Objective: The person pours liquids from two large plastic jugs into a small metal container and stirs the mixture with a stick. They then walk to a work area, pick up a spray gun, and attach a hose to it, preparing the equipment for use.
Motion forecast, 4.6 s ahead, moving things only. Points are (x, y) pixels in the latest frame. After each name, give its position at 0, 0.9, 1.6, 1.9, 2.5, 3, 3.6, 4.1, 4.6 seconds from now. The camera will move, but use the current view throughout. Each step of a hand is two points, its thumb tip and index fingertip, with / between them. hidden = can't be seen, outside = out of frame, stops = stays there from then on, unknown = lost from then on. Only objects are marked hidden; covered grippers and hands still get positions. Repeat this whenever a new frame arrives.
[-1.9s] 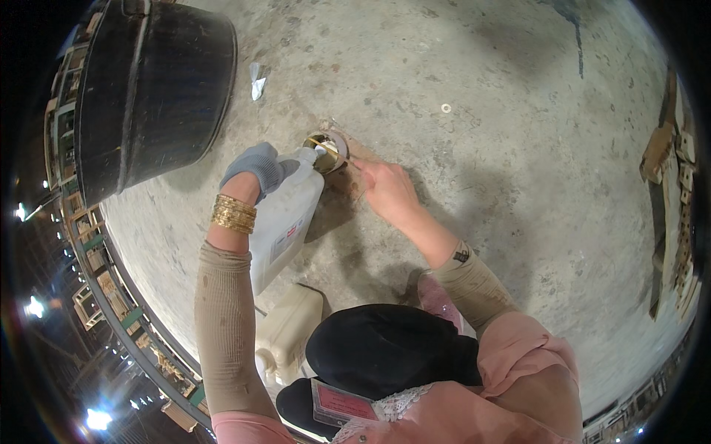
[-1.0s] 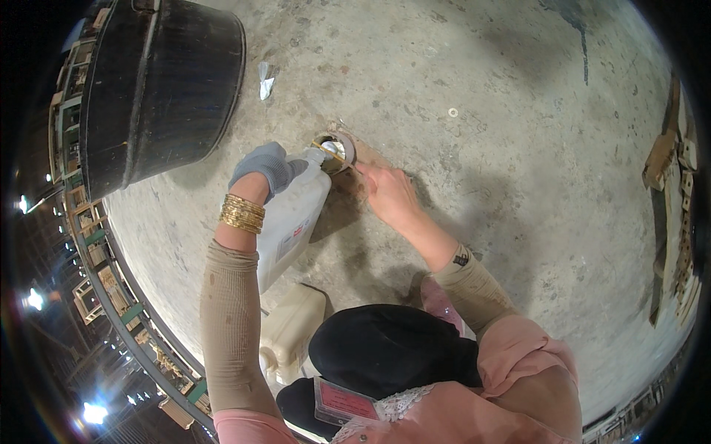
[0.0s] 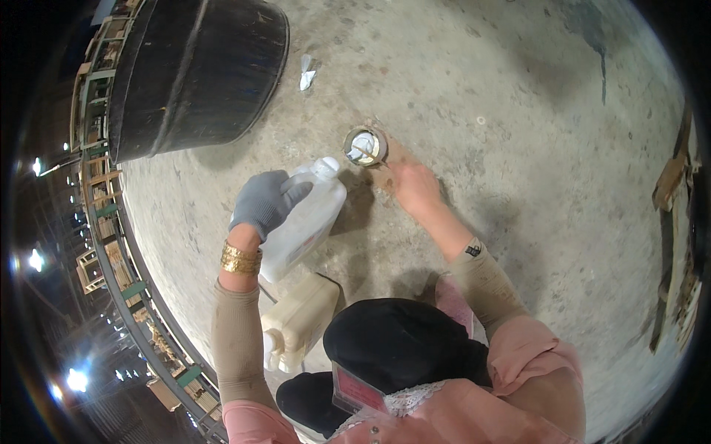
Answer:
white plastic jug: (302, 219) (271, 254) (267, 263) (263, 269) (257, 281) (250, 288) stops
thin wooden stirring stick: (375, 159) (317, 213) (292, 230) (322, 236) (386, 144) (391, 150) (398, 167) (396, 168) (390, 177)
left hand: (307, 187)/(286, 193) (259, 243)/(250, 245) (254, 253)/(247, 259) (249, 261)/(244, 263) (243, 288)/(240, 287) (251, 289)/(250, 280) (378, 241)/(380, 246) (377, 260)/(379, 263) (371, 264)/(370, 270)
right hand: (399, 175)/(391, 166) (351, 225)/(340, 214) (340, 259)/(318, 238) (355, 247)/(336, 234) (404, 153)/(399, 144) (409, 148)/(407, 144) (430, 172)/(420, 164) (417, 184)/(413, 178) (421, 193)/(415, 189)

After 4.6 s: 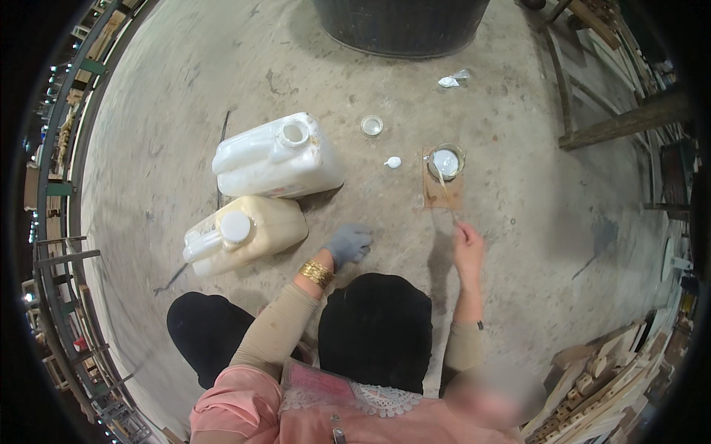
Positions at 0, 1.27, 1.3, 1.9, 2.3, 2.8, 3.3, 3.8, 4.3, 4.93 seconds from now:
thin wooden stirring stick: (448, 198) (400, 183) (406, 182) (454, 183) (461, 174) (459, 177) (469, 180) (461, 186) (426, 197) (399, 187)
left hand: (372, 241)/(368, 244) (363, 245)/(356, 251) (360, 247)/(354, 253) (366, 247)/(361, 252) (362, 245)/(355, 252) (366, 244)/(359, 252) (367, 244)/(362, 251) (354, 248)/(357, 248) (337, 263)/(340, 254) (336, 265)/(339, 259)
right hand: (458, 226)/(454, 220) (420, 197)/(415, 192) (421, 199)/(415, 194) (479, 194)/(474, 188) (493, 181)/(487, 179) (493, 184)/(491, 183) (497, 191)/(495, 188) (488, 197)/(483, 189) (437, 215)/(437, 206) (410, 206)/(407, 197)

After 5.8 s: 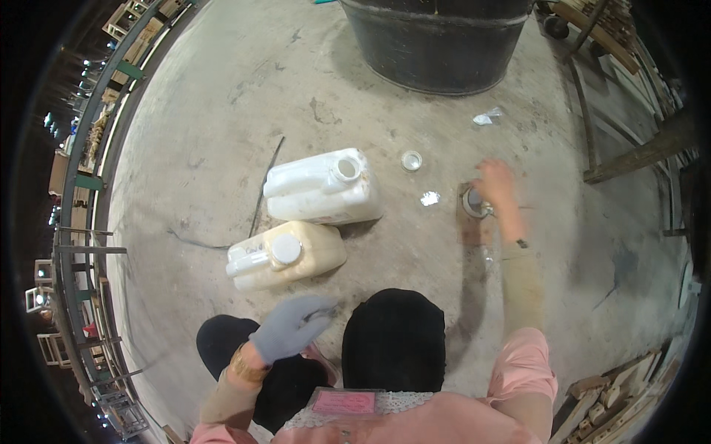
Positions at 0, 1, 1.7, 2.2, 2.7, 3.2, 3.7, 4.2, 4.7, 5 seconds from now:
thin wooden stirring stick: hidden (518, 204) (518, 204) (518, 204) (518, 204) (518, 204) (518, 204) (518, 204) (209, 134) (118, 86)
small metal can on a wooden board: (475, 203) (475, 203) (475, 203) (475, 203) (475, 203) (475, 203) (473, 186) (422, 24) hidden hidden
white jug cap: (411, 160) (450, 223) (453, 230) (347, 165) stops
left hand: (325, 317)/(330, 302) (223, 279)/(225, 262) (230, 271)/(233, 255) (228, 272)/(229, 259) (249, 264)/(253, 251) (441, 239)/(443, 239) (460, 229)/(460, 228) (373, 227)/(397, 217) unknown
right hand: (476, 182)/(476, 171) (440, 198)/(444, 174) (451, 237)/(461, 209) (362, 178)/(350, 137) (358, 185)/(363, 140) (496, 240)/(501, 237) (483, 226)/(485, 232) (564, 206)/(572, 217) unknown

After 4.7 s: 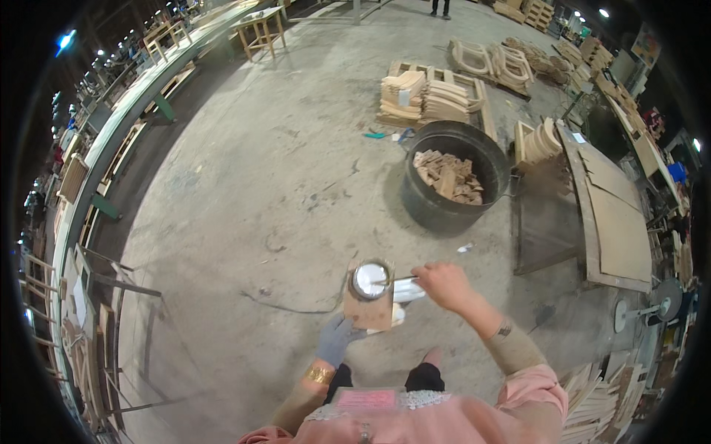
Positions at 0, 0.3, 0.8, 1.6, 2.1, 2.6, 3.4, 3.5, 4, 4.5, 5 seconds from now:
thin wooden stirring stick: (401, 279) (356, 244) (314, 164) (333, 59) (338, 34) (372, 19) (413, 1) (425, 0) (445, 4) (476, 20) (500, 35)
small metal can on a wooden board: (371, 282) (287, 233) (251, 115) (293, 24) (325, 6) outside outside outside outside outside outside
left hand: (349, 319)/(356, 315) (283, 280)/(291, 276) (247, 160)/(253, 158) (282, 46)/(286, 47) (312, 19)/(314, 19) (345, 1)/(347, 3) outside outside outside outside outside
right hand: (419, 286)/(420, 280) (355, 239)/(350, 240) (294, 123)/(292, 123) (314, 19)/(315, 17) (338, 3)/(339, 3) outside outside outside outside (473, 12)/(474, 14) (493, 18)/(494, 20)

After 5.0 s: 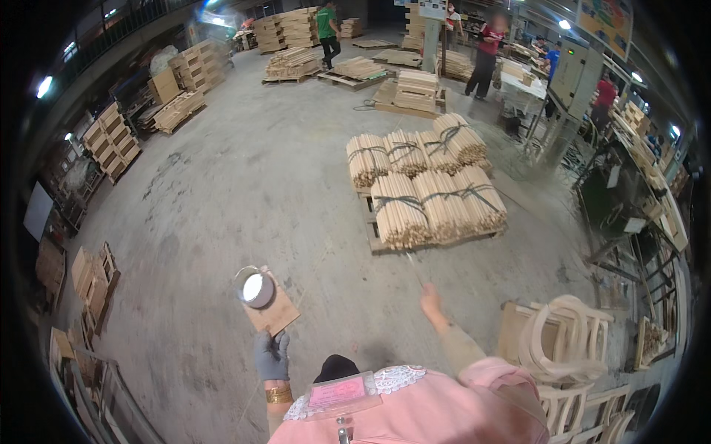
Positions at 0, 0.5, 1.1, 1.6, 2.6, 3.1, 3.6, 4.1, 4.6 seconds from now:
thin wooden stirring stick: (417, 272) (365, 165) (334, 108) (361, 122) (393, 99) (431, 99) (439, 116) (453, 124) (460, 120)
small metal can on a wooden board: (257, 290) (275, 145) (283, 99) (320, 77) (400, 78) (427, 98) (444, 130) (446, 145) (446, 145)
left hand: (257, 339)/(260, 332) (265, 166)/(268, 166) (273, 105)/(276, 106) (310, 77)/(312, 80) (390, 71)/(390, 72) (419, 89)/(419, 91) (439, 122)/(438, 123) (433, 139)/(434, 140) (460, 135)/(461, 137)
right hand: (415, 294)/(417, 290) (402, 228)/(406, 231) (333, 112)/(334, 117) (358, 121)/(357, 124) (389, 96)/(387, 98) (424, 94)/(423, 96) (434, 109)/(434, 110) (447, 117)/(447, 119) (457, 116)/(457, 118)

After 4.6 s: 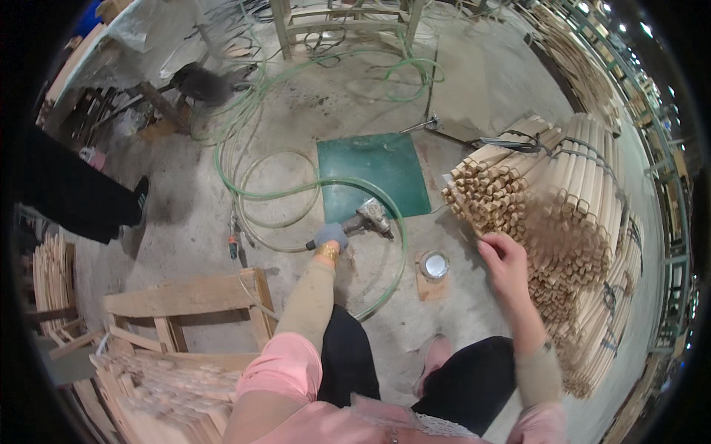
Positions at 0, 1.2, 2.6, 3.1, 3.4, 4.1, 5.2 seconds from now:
thin wooden stirring stick: (471, 224) (400, 186) stops
pneumatic gun: (366, 218) (354, 225) (354, 225) (356, 224) (325, 223) (328, 227) (473, 289)
metal hammer: (420, 125) (424, 119) (253, 225) (240, 224) (241, 213) (214, 225) (422, 231)
translucent air hose: (276, 225) (276, 225) (276, 225) (269, 232) (283, 256) (290, 308) (476, 331)
left hand: (339, 237)/(335, 233) (284, 309)/(277, 309) (266, 225)/(269, 229) (248, 227)/(251, 230) (245, 213)/(249, 218) (224, 223)/(229, 227) (427, 225)/(428, 230)
right hand: (481, 244)/(481, 241) (404, 125)/(413, 132) (308, 226)/(310, 228) (339, 222)/(352, 231) (314, 238)/(318, 239) (362, 251)/(341, 217) (455, 310)/(451, 313)

